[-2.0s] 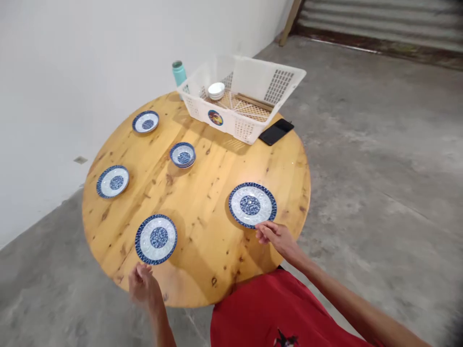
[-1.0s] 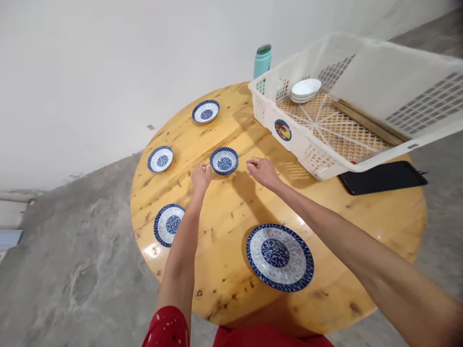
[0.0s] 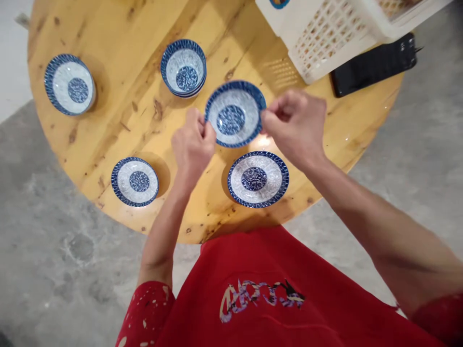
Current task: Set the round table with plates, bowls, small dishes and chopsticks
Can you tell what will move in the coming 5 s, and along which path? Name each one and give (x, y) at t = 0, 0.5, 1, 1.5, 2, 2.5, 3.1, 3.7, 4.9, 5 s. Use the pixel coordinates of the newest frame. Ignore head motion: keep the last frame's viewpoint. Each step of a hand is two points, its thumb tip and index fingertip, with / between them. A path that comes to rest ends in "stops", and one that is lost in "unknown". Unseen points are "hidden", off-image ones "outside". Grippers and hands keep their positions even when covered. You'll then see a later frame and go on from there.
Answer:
blue and white patterned bowl: (235, 114) (271, 185) (265, 184) (265, 182) stops
left hand: (204, 125)/(205, 127) (253, 190)/(251, 193) (250, 192)/(250, 195) (248, 189)/(246, 188) (201, 195)/(203, 192) (203, 199)/(206, 196) (207, 222)/(211, 218) (161, 253)/(165, 249) (101, 126)/(110, 130) (118, 100)/(126, 103)
right hand: (265, 113)/(266, 120) (289, 186)/(294, 188) (282, 185)/(289, 187) (281, 183)/(288, 184) (283, 184)/(289, 185) (284, 187)/(289, 186) (260, 210)/(262, 203) (208, 263)/(212, 257) (189, 134)/(192, 130) (198, 112)/(200, 106)

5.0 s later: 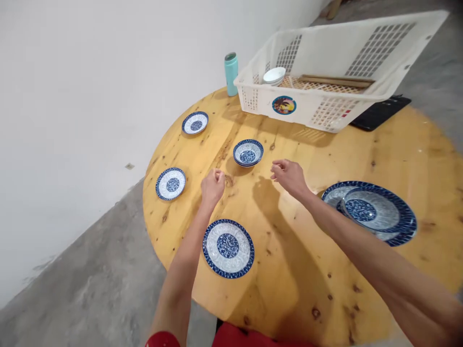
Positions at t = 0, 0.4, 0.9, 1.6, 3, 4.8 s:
blue and white patterned bowl: (248, 152) (250, 152) (257, 156) (243, 257) (238, 251) (230, 251)
left hand: (220, 175)/(223, 176) (235, 154)/(235, 156) (230, 158)/(233, 162) (220, 259)/(223, 249) (193, 244)/(197, 237) (240, 156)/(240, 154)
right hand: (273, 169)/(270, 166) (262, 152)/(262, 154) unknown

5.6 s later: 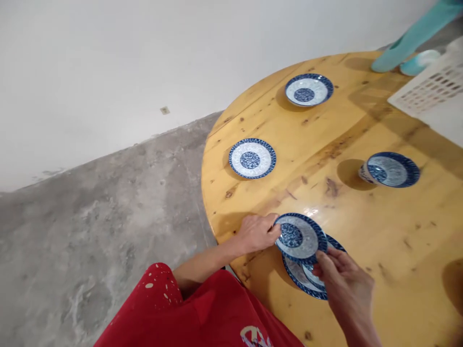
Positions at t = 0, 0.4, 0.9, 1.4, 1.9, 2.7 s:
blue and white patterned bowl: (299, 237) (257, 271) (240, 255) (179, 204) (226, 169) (254, 156)
left hand: (277, 226)/(277, 227) (237, 262)/(240, 262) (221, 248)/(226, 247) (165, 195)/(174, 193) (217, 158)/(222, 160) (250, 140)/(249, 148)
right hand: (314, 250)/(318, 249) (274, 281)/(272, 276) (256, 266)/(254, 261) unknown

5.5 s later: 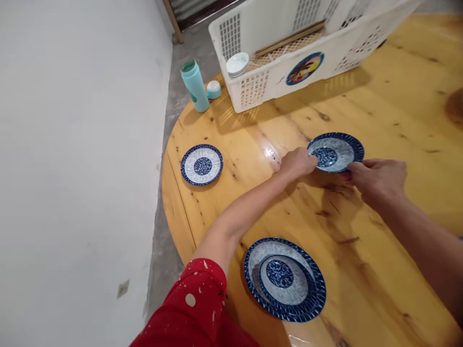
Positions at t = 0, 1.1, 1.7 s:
blue and white patterned bowl: (335, 153) (198, 164) (199, 164)
left hand: (315, 158)/(316, 165) (190, 160)/(193, 164) (193, 160)/(196, 163)
right hand: (352, 170)/(346, 172) (216, 170)/(212, 171) (216, 173)/(211, 175)

